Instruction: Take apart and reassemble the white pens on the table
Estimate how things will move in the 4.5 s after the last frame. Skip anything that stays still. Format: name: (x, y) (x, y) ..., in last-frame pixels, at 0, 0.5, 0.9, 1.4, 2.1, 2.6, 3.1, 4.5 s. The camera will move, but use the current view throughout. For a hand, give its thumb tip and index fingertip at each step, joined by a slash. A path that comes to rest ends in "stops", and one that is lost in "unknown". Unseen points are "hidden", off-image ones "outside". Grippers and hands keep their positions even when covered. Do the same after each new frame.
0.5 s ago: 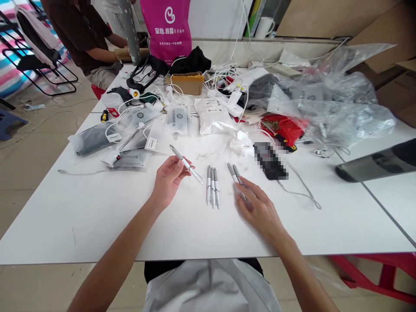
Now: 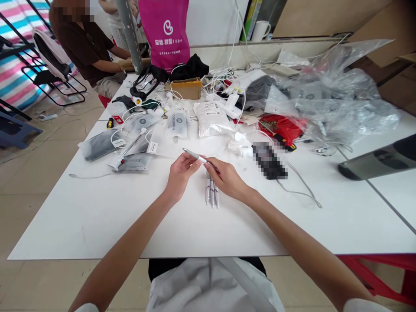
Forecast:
white pen with grey grip: (198, 157) (204, 166) (205, 164) (206, 165) (204, 166) (206, 168) (199, 162) (196, 162)
left hand: (201, 161)/(200, 157) (201, 163)/(198, 157) (200, 162)/(200, 159) (201, 162)/(200, 162) (200, 162)/(198, 166) (205, 167)/(200, 167) (194, 160)/(194, 158) (189, 157)/(190, 156)
right hand: (207, 166)/(202, 164) (210, 172)/(210, 174) (212, 170)/(208, 166) (213, 169)/(212, 169) (211, 170)/(209, 169) (209, 172)/(214, 172) (227, 165)/(232, 151) (266, 156)/(275, 158)

